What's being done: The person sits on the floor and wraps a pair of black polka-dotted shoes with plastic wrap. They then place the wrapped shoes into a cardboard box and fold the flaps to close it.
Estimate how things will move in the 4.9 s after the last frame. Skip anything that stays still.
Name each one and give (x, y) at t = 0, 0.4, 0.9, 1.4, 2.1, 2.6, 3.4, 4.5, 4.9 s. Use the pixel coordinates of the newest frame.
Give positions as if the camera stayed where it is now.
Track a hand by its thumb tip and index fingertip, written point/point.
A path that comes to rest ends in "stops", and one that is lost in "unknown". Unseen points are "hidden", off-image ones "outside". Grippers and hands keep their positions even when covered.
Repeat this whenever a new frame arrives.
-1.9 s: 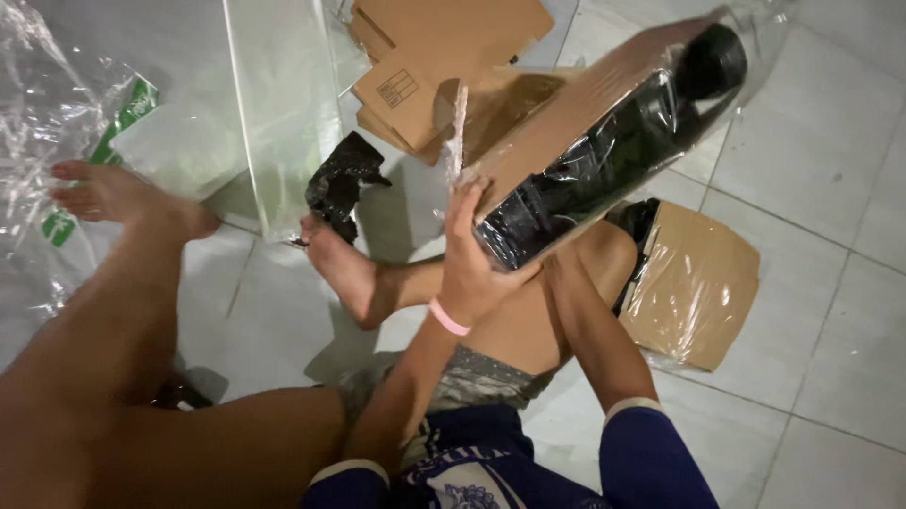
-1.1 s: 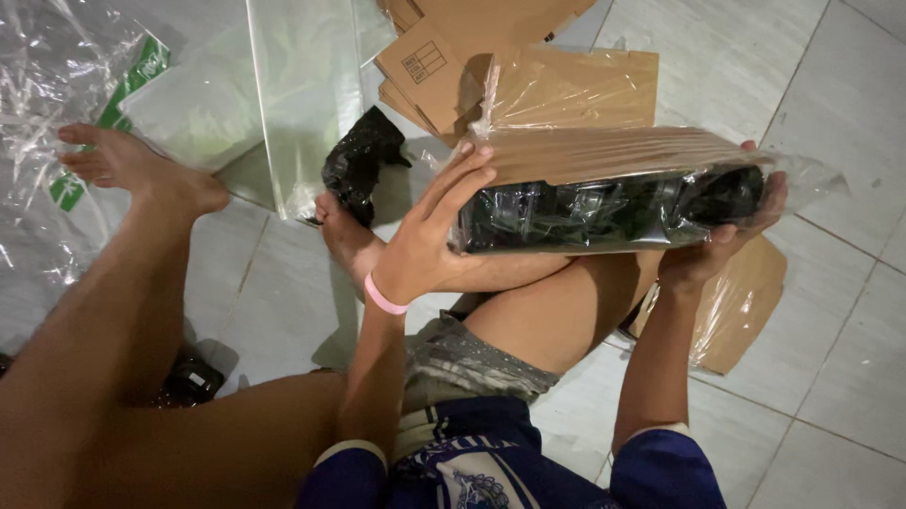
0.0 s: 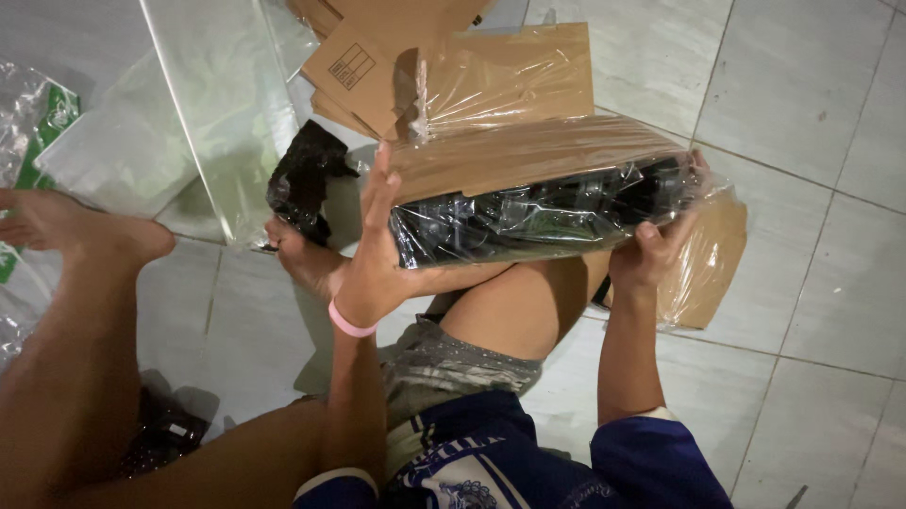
plastic-bagged black shoes in cardboard sleeve: (542, 195) (537, 194) (546, 194) (547, 191) (541, 200) (566, 207) (511, 198) (556, 201) (564, 203)
left hand: (474, 272)/(397, 178) (480, 281)/(399, 178) (478, 271)/(412, 174) (481, 271)/(421, 163) (474, 273)/(405, 168) (484, 275)/(423, 177) (462, 278)/(402, 181) (406, 244)/(330, 144) (358, 201)/(275, 117)
right hand: (640, 227)/(691, 158) (633, 215)/(690, 185) (615, 207)/(693, 168) (558, 217)/(689, 156) (490, 227)/(589, 162) (643, 237)/(723, 204) (621, 240)/(646, 177) (662, 226)/(713, 172) (659, 246)/(727, 201)

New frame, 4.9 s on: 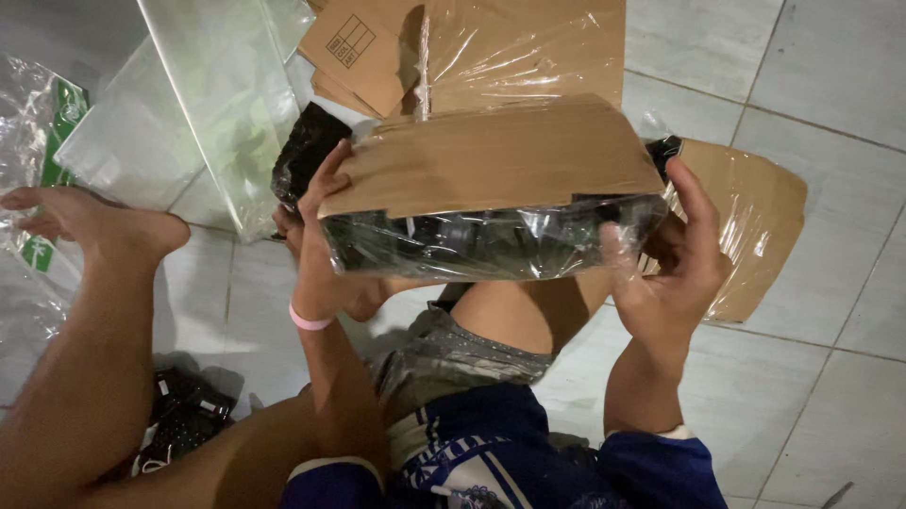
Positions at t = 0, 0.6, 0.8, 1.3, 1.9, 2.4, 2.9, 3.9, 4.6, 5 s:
plastic-bagged black shoes in cardboard sleeve: (491, 191) (457, 192) (465, 189) (467, 197) (538, 205) (585, 201) (565, 200) (559, 204) (359, 344) (412, 273)
left hand: (292, 212)/(222, 145) (91, 137)/(101, 147) (68, 158)/(98, 176) (150, 165)/(138, 175) (442, 258)/(391, 169) (474, 263)/(419, 170) (463, 266)/(414, 181) (445, 260)/(389, 185) (366, 214)/(320, 189) (403, 219)/(366, 193)
right hand: (603, 224)/(672, 166) (611, 222)/(640, 172) (631, 213)/(658, 166) (647, 218)/(667, 170) (691, 236)/(699, 192) (661, 238)/(742, 196) (546, 235)/(625, 193) (660, 263)/(702, 210) (450, 318)/(443, 254) (724, 278)/(717, 284)

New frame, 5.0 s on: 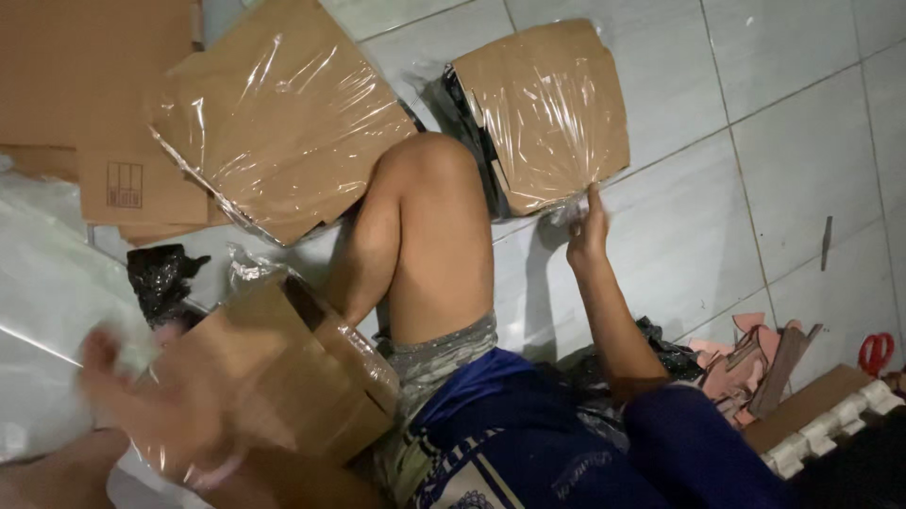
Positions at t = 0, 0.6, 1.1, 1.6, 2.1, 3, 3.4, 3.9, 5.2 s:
plastic-bagged black shoes in cardboard sleeve: (269, 385) (269, 385) (269, 385) (269, 385) (269, 385) (269, 385) (269, 385) (267, 411) outside
plastic-bagged black shoes in cardboard sleeve: (538, 120) (618, 161) (771, 213) (540, 155) (431, 162) (403, 166) (378, 180) (402, 90) (287, 410)
left hand: (186, 283)/(119, 274) (526, 228)/(526, 204) (574, 170)/(610, 170) (423, 203)/(310, 157) (311, 223)/(240, 180) (431, 210)/(227, 210) (436, 207)/(228, 212) (191, 342)/(158, 356) outside
right hand: (595, 184)/(594, 188) (701, 163)/(687, 171) (892, 259)/(888, 269) (708, 109)/(693, 103) (660, 49)/(648, 48) (641, 52)/(631, 6) (630, 29)/(647, 4) (502, 130)/(491, 115) (188, 494)/(157, 468)

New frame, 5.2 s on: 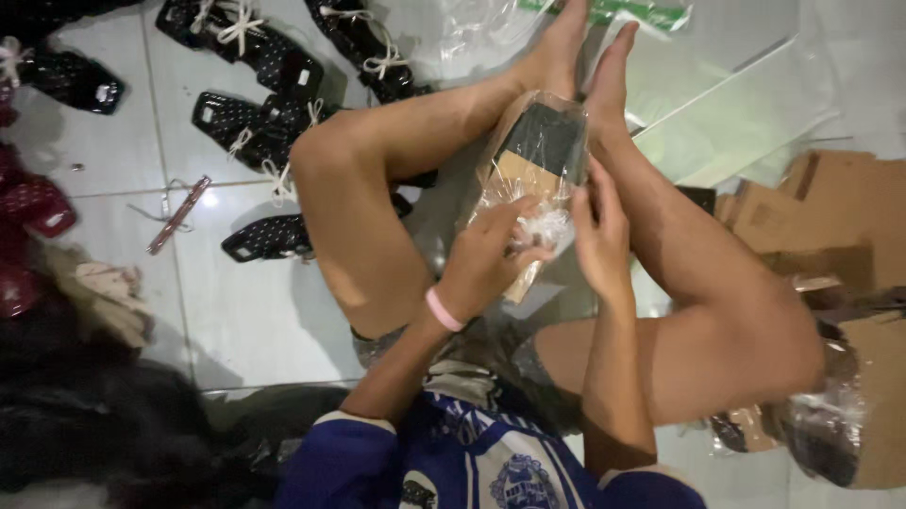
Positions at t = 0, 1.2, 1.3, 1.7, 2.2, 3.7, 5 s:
plastic-bagged black shoes in cardboard sleeve: (524, 191) (534, 216) (534, 215) (533, 218) (533, 222) (551, 217) (540, 215)
left hand: (542, 250)/(532, 200) (517, 250)/(530, 233) (521, 247)/(540, 227) (521, 249)/(535, 232) (535, 257)/(567, 238) (547, 246)/(572, 239) (548, 246)/(547, 232)
right hand: (581, 195)/(590, 166) (548, 256)/(563, 241) (549, 259)/(565, 242) (544, 256)/(561, 237) (549, 268)/(562, 240) (559, 258)/(574, 245) (560, 263)/(575, 241)

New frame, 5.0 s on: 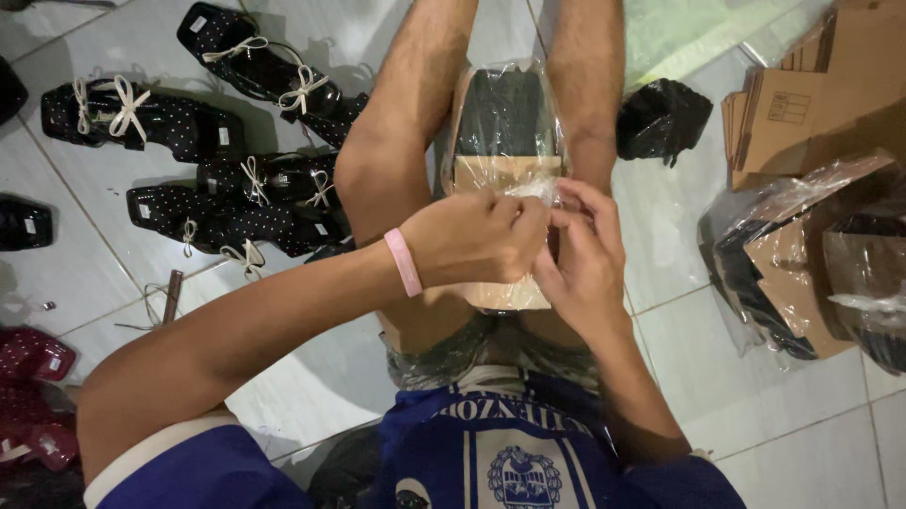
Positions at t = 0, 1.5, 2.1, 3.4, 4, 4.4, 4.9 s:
left hand: (516, 231)/(509, 216) (509, 223)/(498, 205) (512, 220)/(519, 202) (513, 228)/(511, 210) (509, 235)/(498, 223) (518, 230)/(511, 201) (505, 220)/(529, 201)
right hand: (537, 241)/(547, 213) (542, 230)/(538, 197) (541, 234)/(545, 228) (535, 243)/(538, 236) (521, 254)/(529, 204) (531, 240)/(537, 229) (517, 237)/(534, 216)

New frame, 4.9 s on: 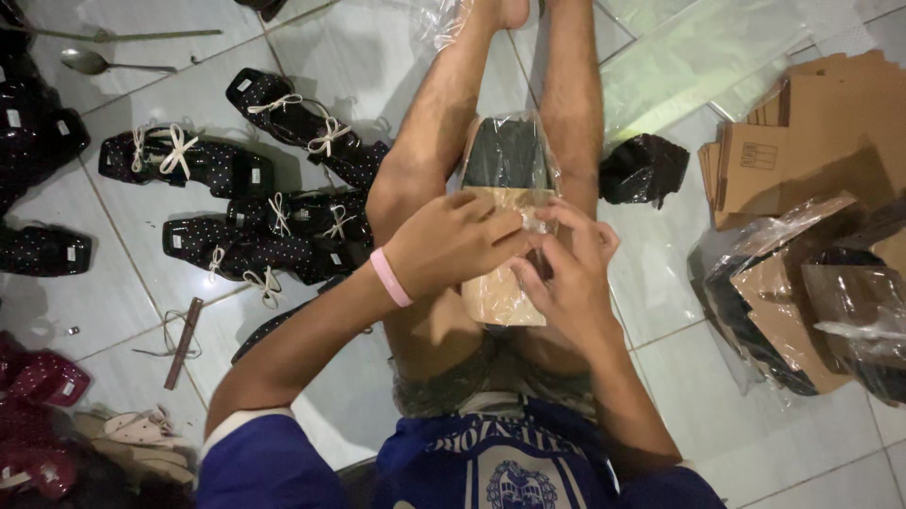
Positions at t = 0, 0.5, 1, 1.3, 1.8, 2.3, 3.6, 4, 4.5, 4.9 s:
plastic-bagged black shoes in cardboard sleeve: (507, 216) (517, 225) (513, 221) (514, 225) (527, 223) (502, 239) (528, 211) (511, 216) (385, 306) hidden
left hand: (502, 251)/(523, 234) (501, 253)/(510, 216) (482, 259)/(482, 237) (497, 260)/(502, 246) (453, 263)/(424, 223) (502, 192)/(496, 186) (460, 233)/(453, 227) (419, 200)/(437, 146) (178, 394)/(169, 396) (221, 386)/(188, 396)
right hand: (514, 268)/(528, 249) (536, 277)/(541, 241) (549, 263)/(556, 237) (543, 266)/(555, 248) (702, 260)/(722, 251) (538, 268)/(536, 238) (576, 290)/(580, 283) (637, 202)/(646, 110) (251, 231)/(209, 199) (95, 306)/(11, 272)

